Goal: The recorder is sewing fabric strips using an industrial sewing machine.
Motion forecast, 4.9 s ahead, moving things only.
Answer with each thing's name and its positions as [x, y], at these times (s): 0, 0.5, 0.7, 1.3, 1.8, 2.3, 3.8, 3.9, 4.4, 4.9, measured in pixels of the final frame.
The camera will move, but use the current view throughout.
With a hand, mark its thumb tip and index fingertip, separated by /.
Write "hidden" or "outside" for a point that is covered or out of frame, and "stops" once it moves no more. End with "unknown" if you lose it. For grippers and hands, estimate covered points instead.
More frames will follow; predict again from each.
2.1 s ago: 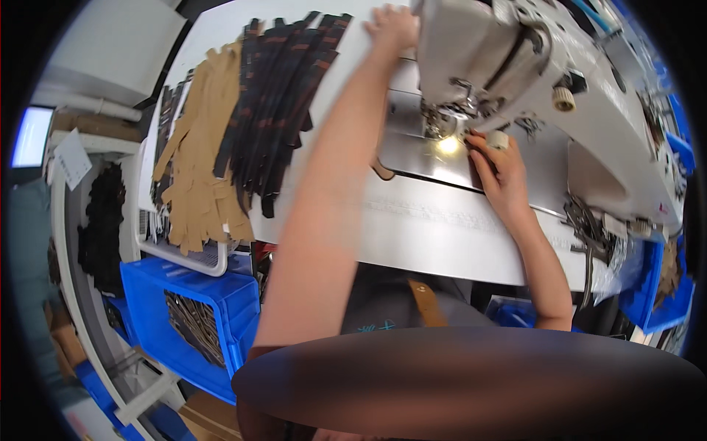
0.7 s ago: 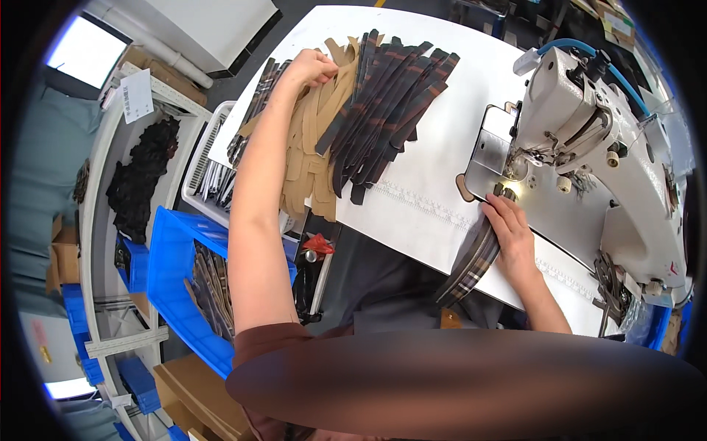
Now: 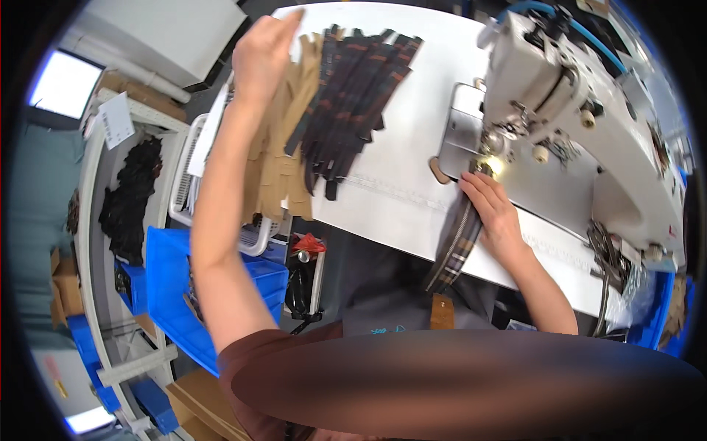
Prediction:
plaid strip with zipper: [461, 232] [461, 236] [462, 239] [472, 235] [461, 224] [484, 225] [488, 228] [483, 219] [472, 213] [473, 211]
tan fabric strip: hidden [435, 184] [393, 171] [419, 198] [438, 219] [445, 248] [454, 214] stops
tan fabric strip: hidden [390, 142] [367, 119] [370, 113] [299, 102] hidden hidden hidden hidden hidden
left hand: [296, 39]/[307, 28] [416, 201]/[422, 188] [372, 157]/[372, 155] [405, 158]/[424, 144] [271, 94]/[268, 64] [457, 193]/[466, 211] [465, 175]/[474, 156] [463, 171]/[473, 155] stops
right hand: [476, 210]/[465, 182] [478, 220]/[458, 190] [479, 219]/[464, 189] [476, 218]/[475, 184] [471, 198]/[460, 174] [466, 233]/[449, 218] [516, 202]/[509, 184] [506, 188]/[501, 170] [496, 183]/[488, 167] [493, 183]/[487, 167]

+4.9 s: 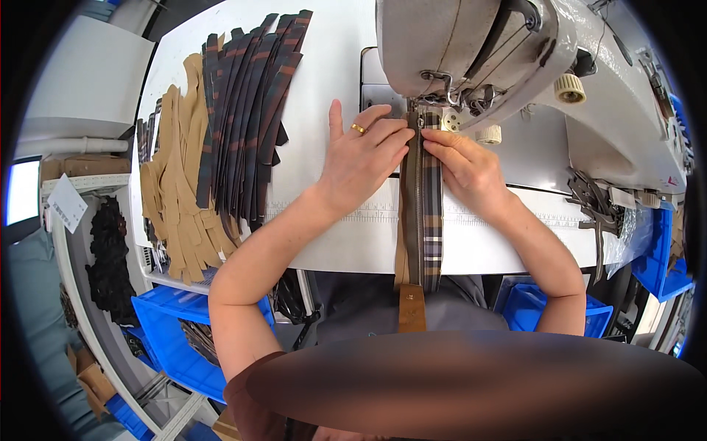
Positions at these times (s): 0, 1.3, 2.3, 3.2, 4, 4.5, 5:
plaid strip with zipper: [425, 198] [423, 203] [423, 213] [423, 214] [424, 206] stops
tan fabric strip: [402, 207] [405, 207] [400, 211] [396, 241] [397, 236] [396, 256] [399, 245]
dark plaid fabric strip: hidden hidden [320, 177] [392, 205] [391, 196] [394, 204] [392, 202]
left hand: [399, 149]/[408, 132] [404, 151]/[411, 132] [294, 163]/[324, 138] [389, 154]/[412, 144] [394, 145]/[408, 130] stops
right hand: [442, 157]/[430, 143] [425, 163]/[422, 142] [424, 156]/[421, 138] [422, 163]/[423, 145] stops

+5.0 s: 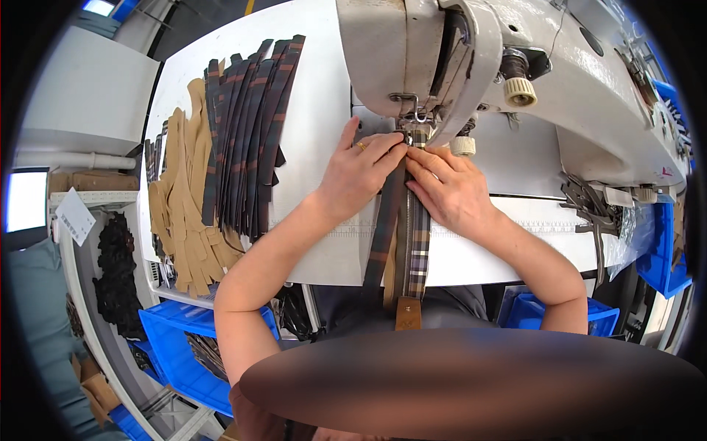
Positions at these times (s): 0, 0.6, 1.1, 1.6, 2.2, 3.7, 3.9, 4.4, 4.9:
tan fabric strip: [393, 259] [391, 284] [390, 283] [390, 287] [391, 247] hidden hidden [397, 247] [397, 223]
dark plaid fabric strip: [386, 218] [390, 220] [390, 222] [391, 220] [381, 215] [396, 215] [396, 217] [380, 196] [382, 211]
left hand: [385, 161]/[399, 146] [382, 159]/[399, 147] [383, 154]/[401, 140] [386, 154]/[401, 138] [383, 161]/[400, 149] [392, 157]/[406, 140] [395, 160]/[407, 141] [390, 237]/[396, 226] [381, 260]/[397, 249]
right hand: [415, 183]/[410, 160] [414, 190]/[413, 160] [415, 181]/[414, 153] [416, 178]/[412, 150] [415, 178]/[411, 150] [437, 155]/[417, 125] [437, 150]/[417, 127] [455, 191]/[449, 180] [418, 296]/[412, 287]

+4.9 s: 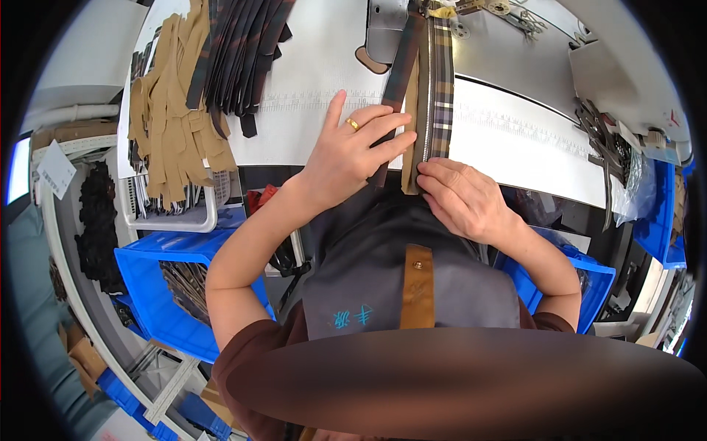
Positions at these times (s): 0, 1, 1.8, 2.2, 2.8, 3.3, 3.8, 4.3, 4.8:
tan fabric strip: [412, 105] [409, 107] [405, 185] hidden hidden hidden hidden hidden hidden
dark plaid fabric strip: [394, 94] [393, 96] [412, 90] [414, 97] stops
left hand: [389, 151]/[409, 136] [398, 153]/[416, 137] [377, 150]/[414, 134] [386, 156]/[419, 139] [402, 163]/[420, 138] [408, 124]/[416, 92] [406, 153]/[422, 120] [407, 148]/[421, 118] [405, 91]/[415, 68]
right hand: [430, 196]/[426, 177] [432, 194]/[421, 177] [425, 193]/[420, 182] [430, 190]/[427, 175] [441, 181]/[422, 163] [435, 203]/[422, 173] [437, 191]/[430, 180] [427, 190]/[423, 179] [429, 206]/[425, 195]

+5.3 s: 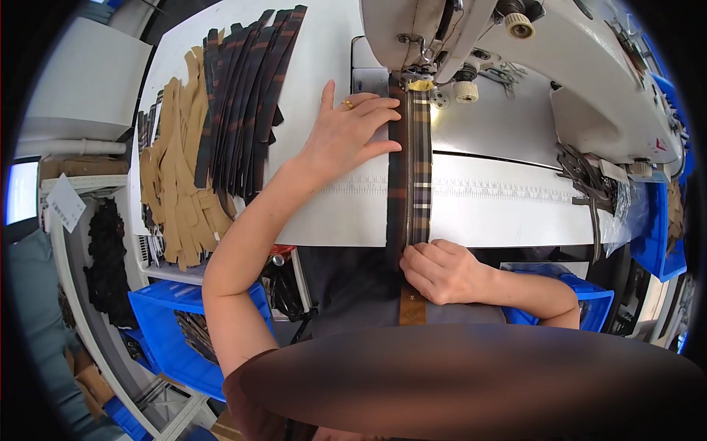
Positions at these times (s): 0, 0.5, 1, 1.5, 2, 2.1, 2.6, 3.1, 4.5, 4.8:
plaid strip with zipper: [419, 168] [419, 166] [421, 155] [419, 133] [419, 113] [418, 109] [419, 105] [419, 101] stops
dark plaid fabric strip: [397, 171] [397, 169] [398, 161] [397, 147] [396, 135] [396, 130] [399, 123] [397, 110] [396, 91] [396, 90]
left hand: [393, 148]/[391, 118] [393, 144]/[390, 115] [393, 135]/[398, 108] [393, 138]/[398, 106] [396, 136]/[399, 104] [396, 136]/[399, 104] [393, 134]/[398, 109] [391, 127]/[403, 112] [386, 122]/[394, 110] [388, 117]/[394, 104]
right hand: [420, 273]/[410, 261] [417, 267]/[411, 257] [422, 248]/[417, 240] [421, 225]/[417, 214] [420, 198]/[415, 187] [421, 192]/[414, 182] [420, 164]/[413, 152] [419, 137]/[412, 128] [428, 126]/[406, 113] [426, 125]/[408, 105]

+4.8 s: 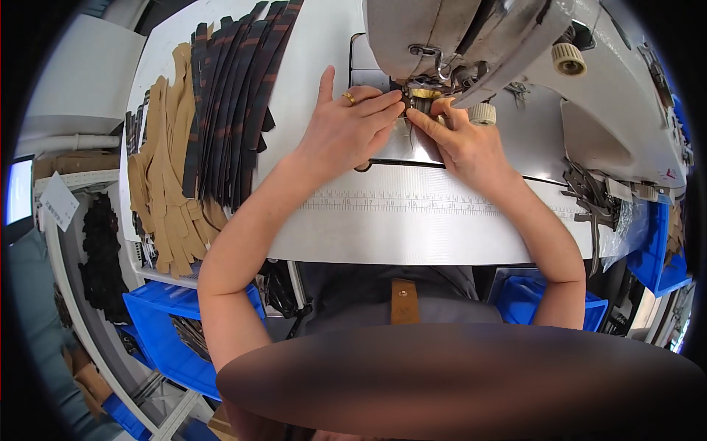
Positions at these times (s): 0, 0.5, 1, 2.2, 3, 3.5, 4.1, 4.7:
plaid strip with zipper: [418, 104] hidden hidden [185, 297] [320, 289] [333, 281] [244, 303] hidden
tan fabric strip: hidden hidden hidden [183, 305] [310, 290] [322, 280] [237, 307] hidden
left hand: [388, 122]/[396, 109] [380, 111]/[388, 95] [405, 2]/outside [185, 313]/[204, 296] [303, 293]/[322, 311] [265, 315]/[287, 324] [185, 339]/[199, 335] [177, 240]/[165, 229]
right hand: [429, 132]/[411, 111] [447, 139]/[436, 122] [456, 139]/[447, 129] [436, 88]/[431, 91] [353, 225]/[346, 220] [352, 193]/[353, 188] [349, 180]/[350, 178] [328, 170]/[319, 166]

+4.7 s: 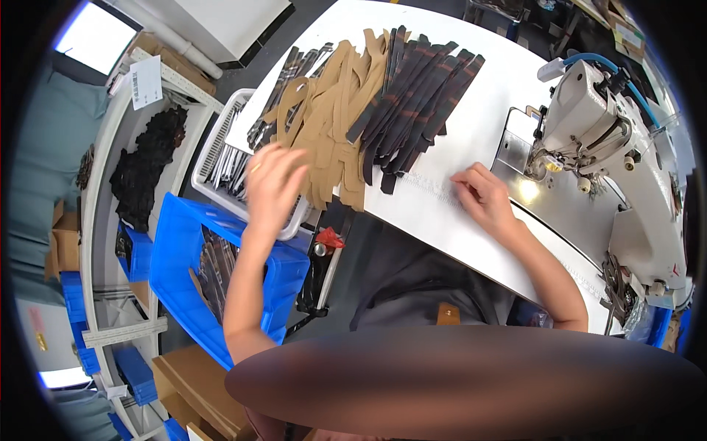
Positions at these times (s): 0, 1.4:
left hand: [303, 169]/[299, 153] [448, 260]/[451, 254]
right hand: [462, 186]/[458, 180] [466, 245]/[469, 217]

